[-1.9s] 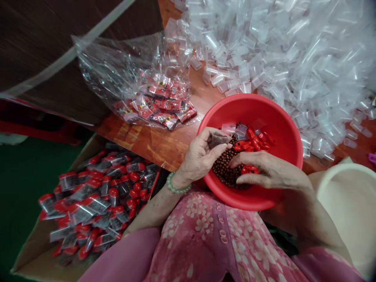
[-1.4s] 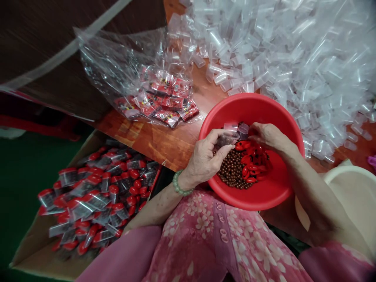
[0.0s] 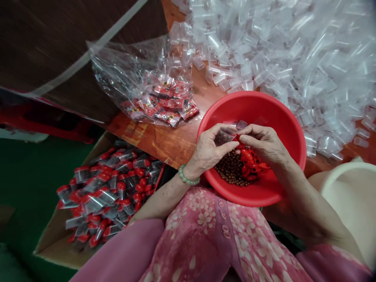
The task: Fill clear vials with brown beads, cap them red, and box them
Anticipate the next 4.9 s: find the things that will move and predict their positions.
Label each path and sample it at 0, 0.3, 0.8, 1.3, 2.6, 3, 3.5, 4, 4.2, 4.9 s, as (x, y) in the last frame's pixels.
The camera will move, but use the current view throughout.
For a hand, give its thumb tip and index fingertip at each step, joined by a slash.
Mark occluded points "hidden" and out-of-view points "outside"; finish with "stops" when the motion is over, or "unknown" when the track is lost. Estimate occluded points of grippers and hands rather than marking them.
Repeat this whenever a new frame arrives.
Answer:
clear plastic vial: (224, 137) (223, 135) (228, 139) (229, 138) (225, 135) (224, 133) (231, 139) (235, 139) (232, 139) (230, 140)
red vial cap: (239, 139) (239, 140) (240, 130) (236, 132) (239, 134) (239, 128) (240, 128) (247, 125) (236, 131) (234, 133)
left hand: (242, 144)/(236, 133) (240, 140)/(231, 134) (239, 143)/(238, 139) (240, 142)/(239, 140) (241, 141)/(237, 136) (238, 134)/(236, 129) (239, 143)/(242, 122) (243, 146)/(246, 126) (242, 147)/(251, 129) (247, 144)/(246, 144)
right hand: (239, 138)/(238, 139) (234, 151)/(231, 139) (239, 137)/(238, 124) (243, 133)/(234, 125) (242, 130)/(233, 126) (236, 135)/(238, 121) (239, 132)/(240, 122) (246, 129)/(245, 115) (237, 136)/(233, 125) (231, 153)/(227, 127)

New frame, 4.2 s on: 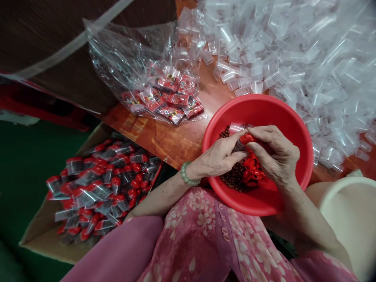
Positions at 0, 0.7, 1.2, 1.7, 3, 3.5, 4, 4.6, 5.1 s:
clear plastic vial: (239, 146) (238, 146) (237, 143) (238, 145) (234, 148) (109, 172) hidden hidden hidden
red vial cap: (247, 139) (243, 140) (241, 136) (239, 131) (239, 133) (106, 160) hidden hidden hidden
left hand: (250, 155)/(260, 137) (257, 154)/(253, 152) (261, 149)/(259, 148) (255, 133)/(251, 142) (239, 122)/(245, 138) (106, 150)/(111, 157) (107, 171)/(94, 180) (122, 158)/(116, 151) (215, 166)/(220, 161)
right hand: (246, 144)/(244, 132) (238, 162)/(236, 134) (227, 158)/(237, 124) (226, 154)/(235, 119) (228, 159)/(236, 126) (238, 134)/(240, 131) (236, 133)/(236, 128) (233, 121)/(238, 121) (223, 132)/(228, 133)

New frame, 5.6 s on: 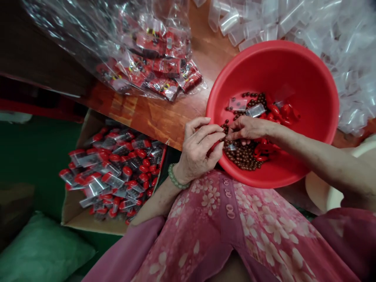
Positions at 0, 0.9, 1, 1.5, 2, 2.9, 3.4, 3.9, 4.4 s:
clear plastic vial: (231, 143) (241, 131) (244, 130) (250, 133) (250, 128) (245, 118) (244, 123) (238, 116) (238, 115)
left hand: (220, 142)/(225, 137) (246, 139)/(249, 129) (249, 138)/(251, 131) (258, 142)/(252, 139) (257, 137)/(254, 136) (254, 134)/(254, 118) (262, 136)/(254, 118) (260, 125)/(246, 108) (265, 130)/(248, 108)
right hand: (222, 142)/(231, 141) (236, 127)/(235, 135) (241, 121)/(237, 127) (265, 136)/(255, 127) (263, 138)/(265, 130) (258, 125)/(258, 119) (256, 123)/(254, 122) (291, 97)/(282, 92) (288, 116)/(278, 102)

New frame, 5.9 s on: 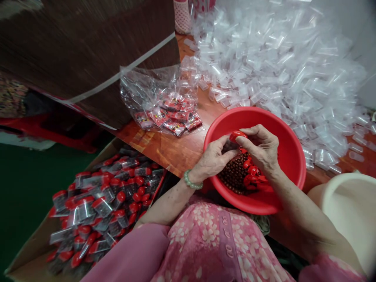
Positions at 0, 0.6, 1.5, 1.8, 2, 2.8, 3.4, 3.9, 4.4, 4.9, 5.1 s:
clear plastic vial: (231, 146) (231, 146) (231, 146) (229, 150) (203, 153) hidden hidden hidden hidden hidden hidden
red vial cap: (238, 136) (235, 137) (232, 136) (227, 139) (203, 141) hidden hidden hidden hidden hidden hidden
clear plastic vial: hidden hidden hidden hidden (240, 144) (240, 146) (236, 152) (229, 160) (230, 156) (227, 152) (228, 153)
left hand: (243, 152)/(242, 144) (244, 151)/(239, 148) (245, 148)/(243, 146) (239, 144)/(234, 144) (212, 147)/(210, 146) (216, 156)/(208, 133) (216, 149)/(212, 129) (221, 158)/(226, 139) (235, 163)/(236, 143) (229, 158)/(233, 135) (231, 159)/(234, 134)
right hand: (235, 138)/(239, 135) (233, 143)/(233, 134) (224, 153)/(229, 134) (220, 159)/(222, 137) (231, 151)/(236, 115) (240, 140)/(240, 140) unknown

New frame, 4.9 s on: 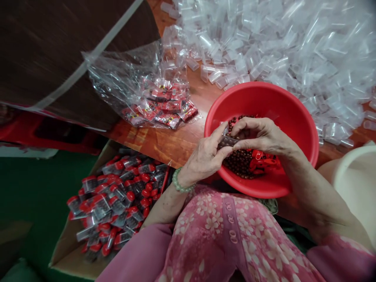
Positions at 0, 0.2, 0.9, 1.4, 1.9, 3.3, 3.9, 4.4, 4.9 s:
clear plastic vial: (228, 142) (229, 143) (226, 141) (228, 142) (223, 133) (238, 140) stops
red vial cap: hidden hidden hidden hidden (247, 134) (244, 132) stops
left hand: (231, 148)/(232, 121) (233, 149)/(234, 120) (233, 147)/(232, 120) (235, 152)/(233, 122) (230, 141)/(227, 129) (245, 148)/(245, 143) (245, 142)/(243, 140) (242, 140)/(241, 142) (246, 140)/(244, 143)
right hand: (232, 149)/(233, 139) (234, 150)/(237, 140) (236, 146)/(235, 135) (233, 150)/(239, 141) (253, 142)/(249, 143) (244, 138)/(240, 135) (248, 134)/(245, 125) (236, 152)/(234, 126) (231, 150)/(235, 125)

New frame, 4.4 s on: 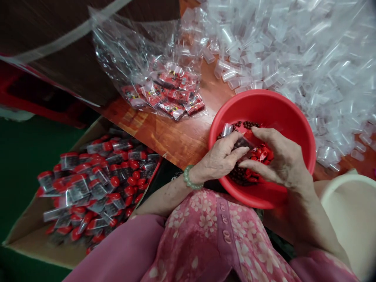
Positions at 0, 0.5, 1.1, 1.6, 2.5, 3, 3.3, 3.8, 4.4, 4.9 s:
red vial cap: (251, 137) (252, 137) (246, 136) (245, 128) (244, 134) (255, 131) (248, 133) (258, 146) (262, 157) (250, 158)
left hand: (249, 148)/(247, 150) (254, 149)/(251, 151) (259, 147)/(250, 147) (253, 137)/(245, 139) (250, 142)/(247, 127) (262, 145)/(253, 140) (254, 134)/(252, 151) (260, 156)/(255, 138) (259, 163)/(261, 141) (244, 167)/(245, 146)
right hand: (241, 159)/(246, 133) (235, 155)/(243, 131) (232, 155)/(243, 131) (229, 149)/(243, 122) (236, 152)/(241, 129) (236, 154)/(251, 126) (231, 158)/(247, 123) (295, 118)/(243, 113) (271, 119)/(234, 129) (263, 134)/(233, 137)

